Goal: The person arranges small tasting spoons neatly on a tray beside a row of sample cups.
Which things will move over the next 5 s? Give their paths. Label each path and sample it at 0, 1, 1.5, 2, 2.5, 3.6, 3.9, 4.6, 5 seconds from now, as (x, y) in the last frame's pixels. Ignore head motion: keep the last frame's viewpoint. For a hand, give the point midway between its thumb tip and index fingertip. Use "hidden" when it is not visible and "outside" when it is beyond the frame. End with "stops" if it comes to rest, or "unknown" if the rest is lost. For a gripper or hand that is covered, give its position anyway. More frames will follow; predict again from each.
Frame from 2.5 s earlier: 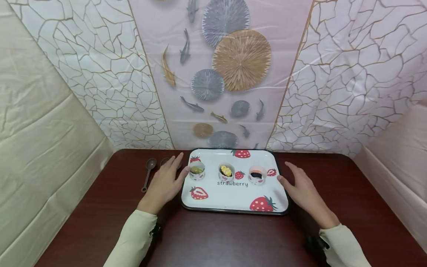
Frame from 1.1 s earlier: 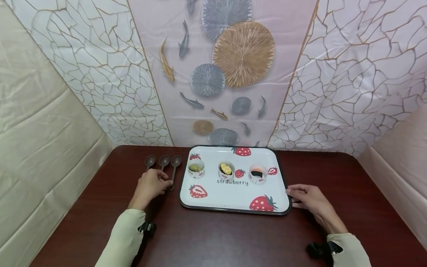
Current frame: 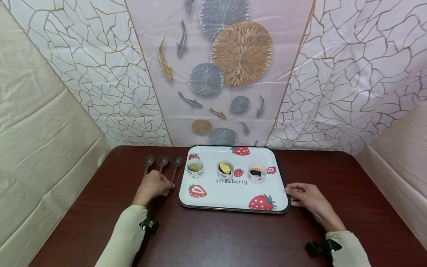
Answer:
small brown spoon: (175, 171) (172, 161) (174, 157) (179, 156) (183, 156) (195, 157) (197, 158) (203, 161) (205, 164)
left hand: (177, 186) (178, 173) (180, 170) (183, 170) (186, 169) (198, 174) (200, 175) (205, 177) (207, 181)

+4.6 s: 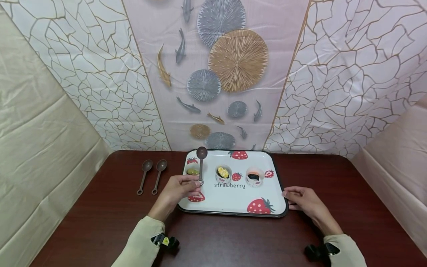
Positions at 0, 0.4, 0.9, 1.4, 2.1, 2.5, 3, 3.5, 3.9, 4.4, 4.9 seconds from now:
small brown spoon: (202, 165) (203, 167) (207, 171) (207, 175) stops
left hand: (204, 181) (205, 184) (207, 187) (207, 187) (208, 191) (205, 188) (191, 181) (178, 181) (171, 183) (163, 185) (161, 188)

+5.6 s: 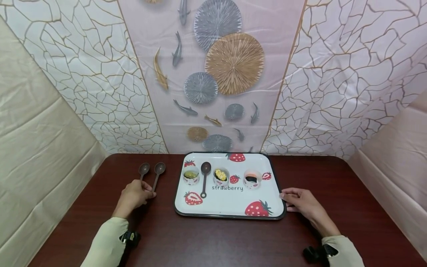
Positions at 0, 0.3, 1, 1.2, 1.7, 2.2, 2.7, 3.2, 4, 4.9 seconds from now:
small brown spoon: (157, 178) (157, 178) (157, 176) (159, 174) (163, 170) (168, 166) (175, 164) (181, 163) (196, 164) (211, 167)
left hand: (158, 193) (158, 194) (161, 188) (162, 187) (166, 183) (171, 179) (177, 178) (184, 179) (197, 181) (211, 183)

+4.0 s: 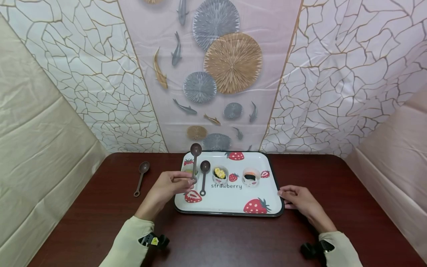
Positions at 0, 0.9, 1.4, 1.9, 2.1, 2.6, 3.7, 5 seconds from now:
small brown spoon: (195, 162) (209, 164) (217, 166) (226, 169) (227, 170) (230, 174) (233, 178) (232, 177)
left hand: (196, 179) (211, 181) (219, 183) (230, 185) (231, 186) (235, 188) (236, 192) (231, 191)

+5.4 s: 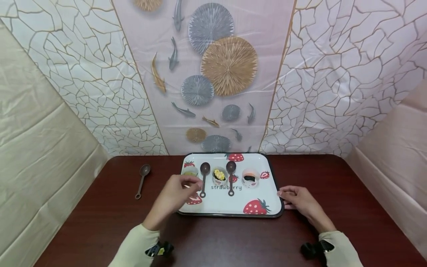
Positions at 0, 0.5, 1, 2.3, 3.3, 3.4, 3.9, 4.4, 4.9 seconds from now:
small brown spoon: (142, 180) (142, 180) (142, 180) (142, 180) (148, 174) (150, 172) (165, 164) (176, 161) (190, 161)
left hand: (207, 184) (167, 177) (148, 183) (143, 193) (151, 187) (153, 185) (171, 180) (183, 178) (195, 176)

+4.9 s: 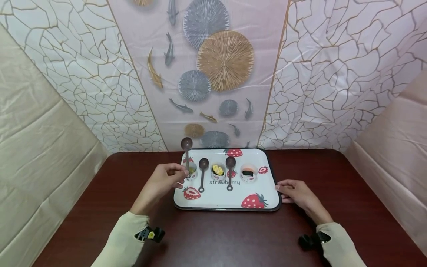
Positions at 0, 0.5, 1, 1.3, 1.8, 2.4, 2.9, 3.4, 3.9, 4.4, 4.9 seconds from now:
small brown spoon: (187, 156) (204, 155) (214, 155) (221, 156) (232, 160) (242, 165) (245, 167) (254, 169) (259, 171) (260, 174) (259, 177)
left hand: (193, 171) (206, 171) (217, 170) (225, 171) (234, 174) (247, 179) (251, 182) (258, 184) (264, 185) (264, 188) (264, 193)

